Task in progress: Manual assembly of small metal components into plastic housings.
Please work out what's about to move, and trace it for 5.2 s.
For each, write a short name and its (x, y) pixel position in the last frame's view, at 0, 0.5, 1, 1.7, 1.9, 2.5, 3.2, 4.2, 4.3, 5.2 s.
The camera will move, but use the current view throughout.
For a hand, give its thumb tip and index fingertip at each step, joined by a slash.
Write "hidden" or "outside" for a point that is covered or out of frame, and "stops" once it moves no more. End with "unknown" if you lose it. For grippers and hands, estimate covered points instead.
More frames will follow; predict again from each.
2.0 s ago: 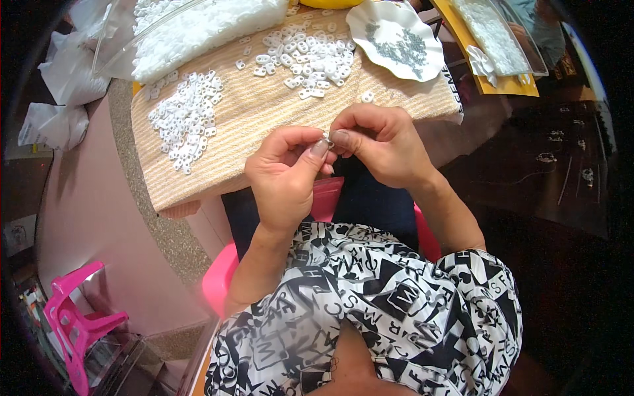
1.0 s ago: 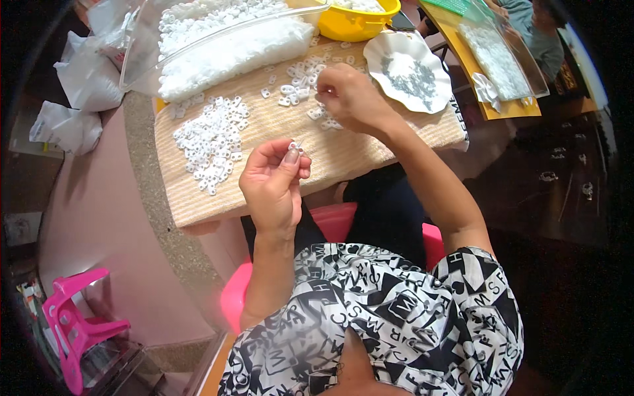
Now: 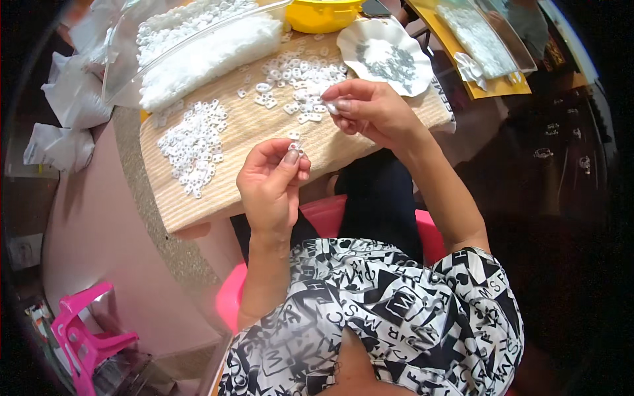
small white plastic insert: (296, 148) (328, 164) (331, 166) (336, 172) (338, 177) (340, 185) (339, 184) (335, 160) (333, 159) hidden
white oval plastic housing: (332, 107) (346, 146) (345, 154) (342, 164) (343, 169) (342, 179) (341, 180) (338, 155) (335, 155) hidden
left hand: (293, 153)/(289, 143) (321, 166)/(319, 154) (324, 170)/(322, 157) (330, 175)/(326, 160) (338, 180)/(335, 157) (345, 193)/(338, 170) (345, 190)/(337, 174) (302, 175)/(298, 163) (282, 386)/(267, 371) (261, 203)/(266, 201)
right hand: (338, 107)/(323, 99) (355, 149)/(343, 138) (354, 158)/(339, 143) (349, 167)/(340, 158) (352, 172)/(349, 165) (348, 181)/(348, 178) (346, 182)/(347, 179) (349, 156)/(340, 148) (348, 156)/(340, 146) (382, 27)/(380, 24)

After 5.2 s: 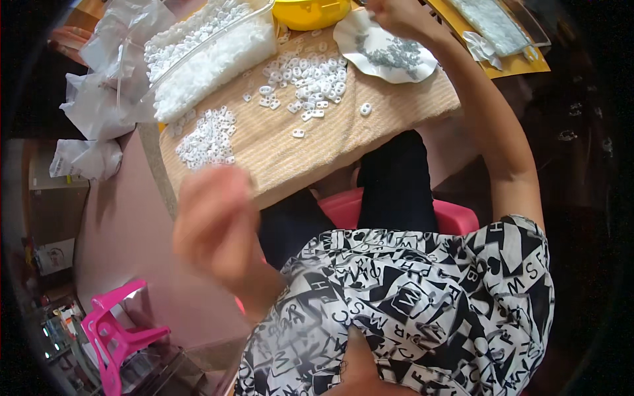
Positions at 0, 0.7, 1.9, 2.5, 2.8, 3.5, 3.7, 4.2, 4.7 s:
small white plastic insert: (298, 134) hidden (326, 160) (328, 164) (326, 166) (296, 149) (283, 147) (275, 146) (298, 151)
left hand: (251, 202)/(251, 201) (298, 138)/(295, 133) (318, 168)/(315, 152) (324, 166)/(318, 153) (320, 163)/(317, 155) (292, 153)/(288, 145) (279, 152)/(274, 146) (271, 151)/(267, 145) (291, 156)/(289, 146)
right hand: (374, 14)/(373, 12) (390, 47)/(390, 45) (331, 139)/(329, 134) (330, 154)/(333, 147) (325, 153)/(327, 150) (343, 109)/(337, 102) (327, 78)/(325, 73) (294, 73)/(290, 70) (333, 108)/(321, 106)

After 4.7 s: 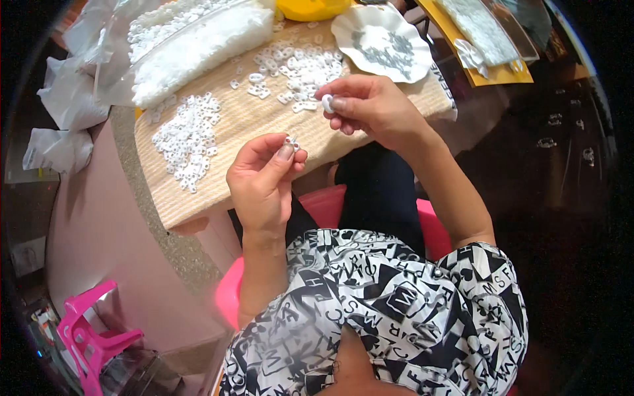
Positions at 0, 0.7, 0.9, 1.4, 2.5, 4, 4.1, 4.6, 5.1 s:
small white plastic insert: (292, 144) (327, 158) (329, 158) (324, 155) (331, 160) (340, 182) (338, 179) (336, 162) outside
white oval plastic housing: (328, 103) (353, 139) (354, 137) (336, 158) (342, 146) (343, 175) (340, 175) (338, 156) outside
left hand: (285, 148)/(283, 137) (320, 163)/(317, 147) (322, 163)/(319, 147) (319, 161)/(316, 146) (325, 166)/(321, 152) (344, 187)/(336, 167) (343, 186)/(335, 167) (334, 176)/(330, 143) (302, 153)/(299, 138)
right hand: (333, 100)/(319, 98) (362, 140)/(347, 130) (357, 137)/(350, 133) (347, 157)/(337, 149) (353, 153)/(349, 144) (350, 177)/(347, 172) (349, 179)/(346, 173) (349, 157)/(340, 150) outside

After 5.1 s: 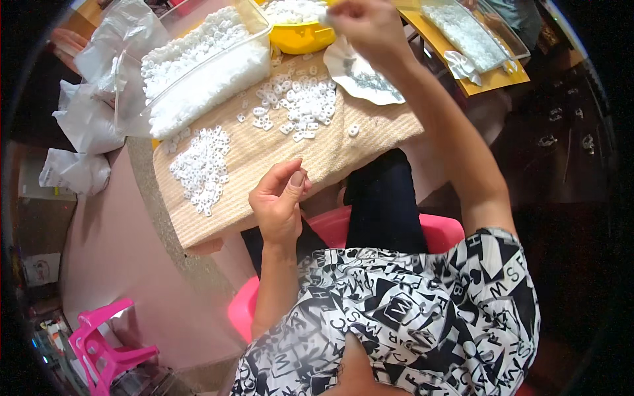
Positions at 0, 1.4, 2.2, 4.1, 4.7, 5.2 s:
small white plastic insert: hidden hidden (301, 148) (330, 183) (325, 171) (285, 164)
left hand: (304, 175)/(301, 161) (264, 131)/(263, 121) (295, 147)/(294, 133) (332, 184)/(331, 180) (320, 175)/(318, 166) (285, 170)/(281, 159)
right hand: (341, 25)/(336, 21) (392, 60)/(389, 57) (345, 150)/(340, 147) (335, 178)/(334, 180) (347, 154)/(338, 149) (372, 122)/(368, 116)

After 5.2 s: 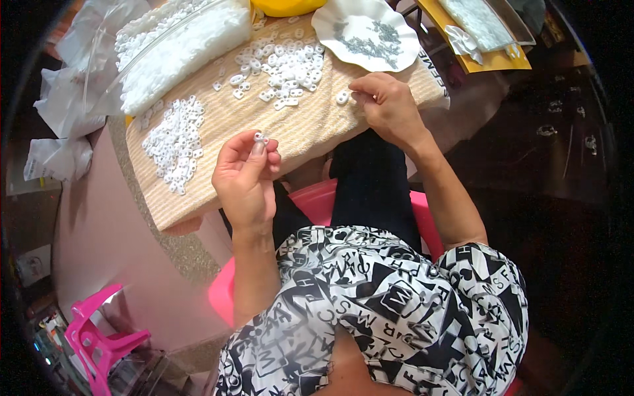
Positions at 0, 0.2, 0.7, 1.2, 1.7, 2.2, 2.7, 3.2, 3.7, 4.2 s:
small white plastic insert: (261, 139) (252, 135) (243, 135) (251, 135) (281, 138) (289, 138) (288, 142) (287, 146) (293, 148) (295, 151)
white oval plastic housing: hidden hidden hidden (309, 68) (302, 119) (299, 128) (314, 113) (310, 129) (307, 133) (305, 133)
left hand: (260, 145)/(256, 133) (251, 143)/(246, 131) (244, 143)/(239, 131) (250, 142)/(246, 130) (281, 144)/(277, 133) (288, 143)/(287, 133) (258, 126)/(258, 109) (284, 153)/(283, 133) (290, 155)/(288, 138) (294, 157)/(291, 139)
right hand: (361, 92)/(356, 85) (349, 94)/(343, 87) (321, 75)/(316, 68) (307, 76)/(305, 63) (302, 124)/(299, 118) (302, 128)/(290, 119) (320, 113)/(305, 100) (315, 127)/(311, 125) (316, 127)/(312, 126) (316, 134)/(315, 130)

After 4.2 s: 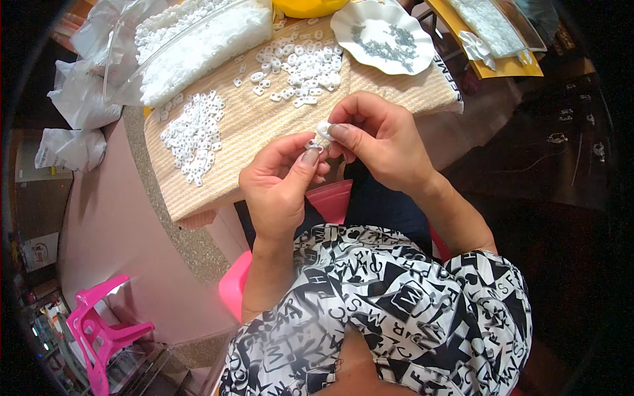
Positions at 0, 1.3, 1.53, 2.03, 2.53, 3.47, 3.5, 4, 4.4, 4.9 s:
small white plastic insert: (314, 147) (323, 167) (321, 158) (318, 142) hidden hidden hidden hidden hidden hidden
white oval plastic housing: (324, 130) (323, 162) (322, 153) (321, 135) hidden hidden hidden hidden hidden hidden
small white plastic insert: hidden hidden hidden hidden hidden (245, 90) (245, 88) (261, 100) (278, 114) (309, 139)
left hand: (313, 152)/(311, 135) (331, 172)/(321, 150) (332, 172)/(322, 156) (311, 154)/(300, 124) (286, 143)/(279, 127) (248, 90)/(246, 81) (249, 88)/(247, 79) (255, 86)/(262, 77) (279, 90)/(280, 81) (302, 145)/(301, 126)
right hand: (335, 131)/(334, 127) (331, 157)/(334, 158) (331, 161)/(335, 163) (329, 129)/(326, 126) outside (389, 33)/(384, 28) (390, 33)/(385, 29) (394, 30)/(393, 28) (375, 49)/(370, 53) (326, 122)/(316, 126)

